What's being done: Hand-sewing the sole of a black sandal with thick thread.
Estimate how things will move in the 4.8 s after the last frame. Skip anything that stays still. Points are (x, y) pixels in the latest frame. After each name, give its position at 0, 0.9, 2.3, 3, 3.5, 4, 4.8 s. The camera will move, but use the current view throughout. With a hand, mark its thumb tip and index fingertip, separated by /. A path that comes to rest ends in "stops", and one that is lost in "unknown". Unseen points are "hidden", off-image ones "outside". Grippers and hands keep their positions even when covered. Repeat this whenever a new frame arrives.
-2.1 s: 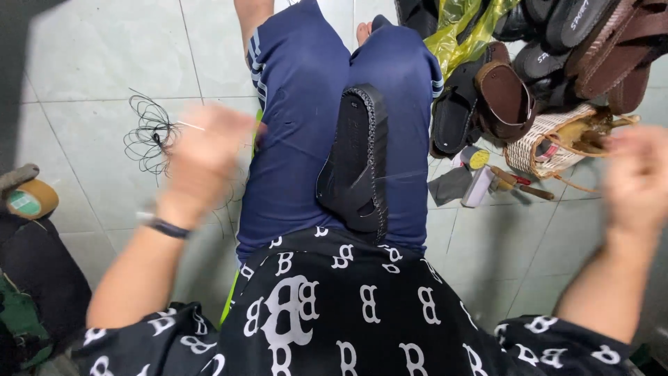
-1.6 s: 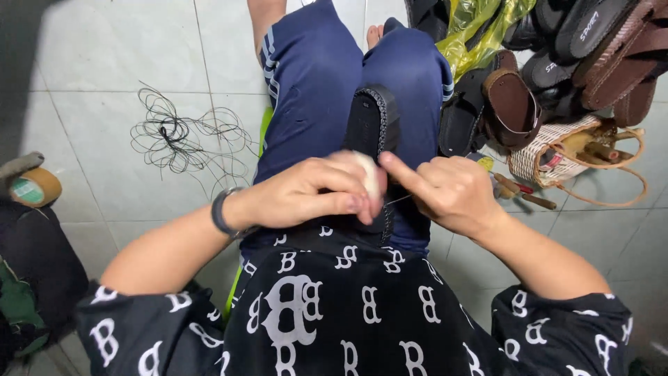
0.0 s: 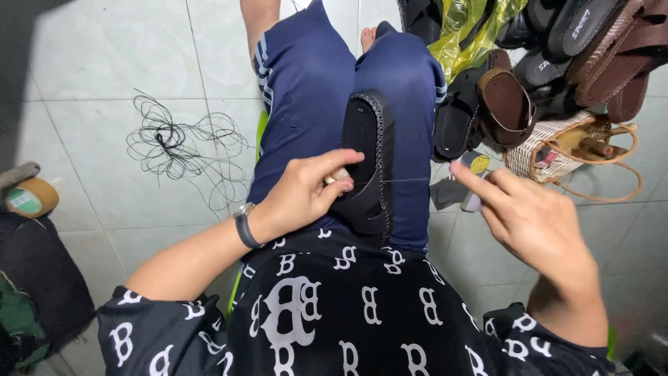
wooden-handled sewing awl: hidden (548, 189) hidden hidden (417, 184) (417, 187) (416, 193)
thick sewing thread: (407, 181) (344, 165) hidden (405, 183) (367, 174) (319, 161) hidden
left hand: (348, 180)/(361, 157) (270, 137)/(289, 116) (378, 205)/(370, 169) (352, 183)/(372, 161) (329, 175)/(364, 159) (270, 110)/(267, 80) (352, 194)/(340, 208)
right hand: (473, 208)/(438, 176) (535, 184)/(556, 140) (395, 189)/(385, 174) (499, 206)/(446, 177) (399, 189)/(396, 189) (622, 132)/(636, 102) (417, 170)/(381, 161)

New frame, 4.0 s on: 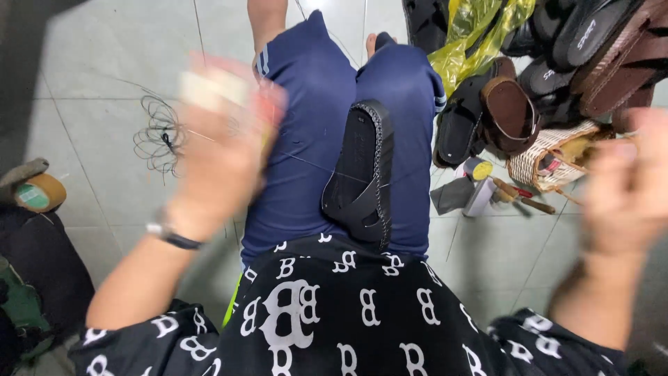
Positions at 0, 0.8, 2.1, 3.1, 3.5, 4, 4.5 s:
black sandal with stitched sole: (362, 172) (365, 158) (365, 170) stops
wooden-handled sewing awl: (415, 194) (414, 200) (391, 191) (447, 216) (430, 205) (439, 200) (448, 195)
thick sewing thread: (318, 166) hidden hidden hidden (392, 185) (375, 183) (355, 181)
left hand: (272, 114)/(269, 84) (349, 200)/(337, 213) (337, 188)/(353, 191) (321, 179)/(345, 169) (326, 181)/(345, 174) (327, 184)/(345, 178) (334, 173)/(333, 162)
right hand: (622, 146)/(636, 117) (416, 177)/(380, 167) (386, 198)/(383, 182) (419, 208)/(416, 202) (423, 195)/(411, 188) (404, 193)/(393, 180) (412, 198)/(436, 147)

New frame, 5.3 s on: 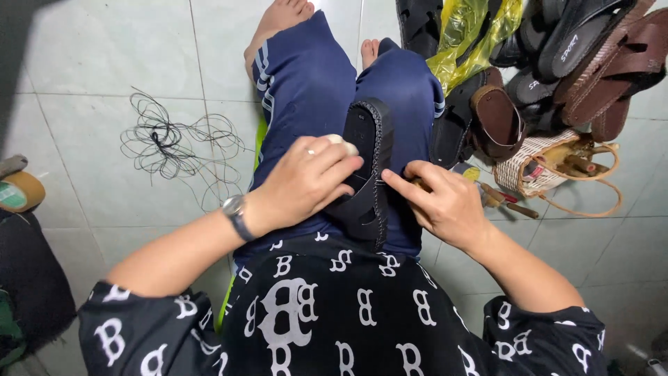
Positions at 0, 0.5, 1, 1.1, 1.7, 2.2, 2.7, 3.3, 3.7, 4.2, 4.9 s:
black sandal with stitched sole: (366, 171) (370, 175) (419, 170) (421, 171) (358, 168) (366, 172) stops
wooden-handled sewing awl: (420, 185) hidden hidden hidden (386, 180) (415, 197) (448, 218) (456, 230) (411, 191) (409, 199) (409, 207)
thick sewing thread: hidden hidden hidden hidden (366, 170) (407, 181) (396, 185) (394, 187) (393, 189) (394, 196) (393, 202)
left hand: (361, 187)/(362, 158) (384, 200)/(377, 164) (420, 189)/(391, 183) (410, 208)/(397, 191) (357, 174)/(361, 165) (334, 179)/(371, 164) (341, 175)/(367, 166) (346, 173)/(355, 166) (350, 181)/(358, 171) (348, 179)/(359, 170) (345, 176)/(354, 169)
right hand: (410, 189)/(388, 175) (405, 199)/(387, 176) (440, 196)/(438, 182) (437, 198)/(436, 182) (391, 185)/(384, 169) (475, 203)/(434, 177) (432, 222)/(419, 176) (426, 234)/(425, 236) (405, 186)/(399, 183) (408, 192)/(404, 189) (407, 200)/(402, 189)

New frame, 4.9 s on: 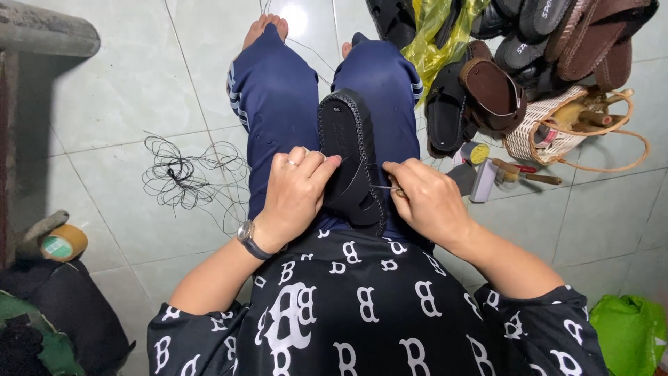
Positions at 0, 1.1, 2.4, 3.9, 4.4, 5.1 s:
wooden-handled sewing awl: (398, 189) hidden hidden hidden hidden (403, 160)
thick sewing thread: (381, 187) (347, 161) hidden hidden (343, 163) (343, 159)
left hand: (329, 170)/(337, 162) (180, 123)/(191, 118) (352, 174)/(359, 147) (313, 176)/(324, 168) (336, 168)/(323, 163) (338, 167)/(329, 132)
right hand: (394, 183)/(388, 173) (557, 104)/(561, 107) (399, 171)/(372, 159) (386, 177)/(382, 168) (384, 172)/(374, 138) (395, 167)/(370, 153)

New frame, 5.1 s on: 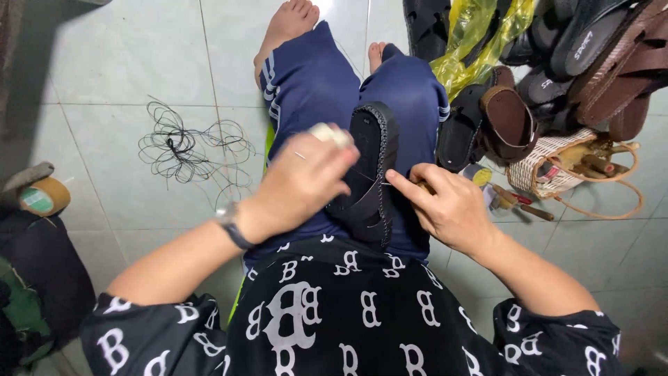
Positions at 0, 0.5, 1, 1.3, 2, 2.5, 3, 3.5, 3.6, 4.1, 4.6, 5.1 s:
black sandal with stitched sole: (368, 173) (369, 174) (364, 173) (368, 172) (373, 175) (373, 175) (374, 171) (371, 162) (372, 161) (368, 160) (371, 165) (372, 165)
wooden-handled sewing awl: (423, 187) (410, 186) (397, 185) hidden hidden hidden (429, 209) (419, 182) (415, 174) (407, 174) (399, 175) (392, 176)
thick sewing thread: (365, 178) (368, 178) (371, 179) (373, 180) (367, 173) (363, 168) (380, 175) (363, 169) (360, 167) (341, 159) (356, 164) (370, 168)
left hand: (359, 184)/(357, 148) (388, 197)/(379, 158) (359, 184)/(374, 178) (360, 187)/(371, 165) (342, 173)/(372, 160) (204, 92)/(219, 63) (369, 176)/(350, 171) (362, 115)/(357, 142) (376, 137)/(384, 134) (279, 130)/(285, 106) (384, 190)/(374, 147) (368, 171)/(369, 154)
right hand: (413, 192)/(390, 173) (405, 192)/(388, 172) (395, 187)/(392, 169) (416, 196)/(396, 175) (407, 193)/(403, 184) (540, 132)/(561, 106) (400, 207)/(399, 174) (407, 163)/(381, 149) (396, 168)/(382, 147) (423, 173)/(394, 161) (398, 177)/(388, 163) (391, 182)/(386, 166)

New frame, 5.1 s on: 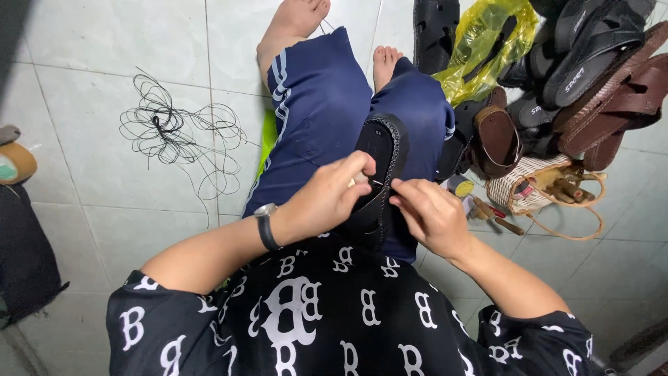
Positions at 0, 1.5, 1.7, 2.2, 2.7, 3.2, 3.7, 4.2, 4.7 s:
black sandal with stitched sole: (378, 181) (382, 196) (383, 200) (382, 213) (383, 203) (362, 207) (353, 227) (351, 206) (345, 201)
wooden-handled sewing awl: (396, 192) (413, 208) (419, 215) (396, 231) (396, 246) (396, 261) (416, 247) (407, 200) hidden
thick sewing thread: (375, 183) (400, 204) (401, 211) (414, 211) (428, 212) hidden hidden hidden hidden
left hand: (373, 186)/(376, 169) (396, 211)/(407, 172) (396, 213)/(408, 173) (398, 218)/(411, 178) (383, 183)/(385, 179) (183, 149)/(172, 138) (366, 238)/(360, 165) (339, 214)/(351, 142) (344, 216)/(357, 141)
right hand: (394, 198)/(391, 182) (397, 207)/(410, 177) (408, 210)/(419, 180) (407, 203)/(404, 179) unknown

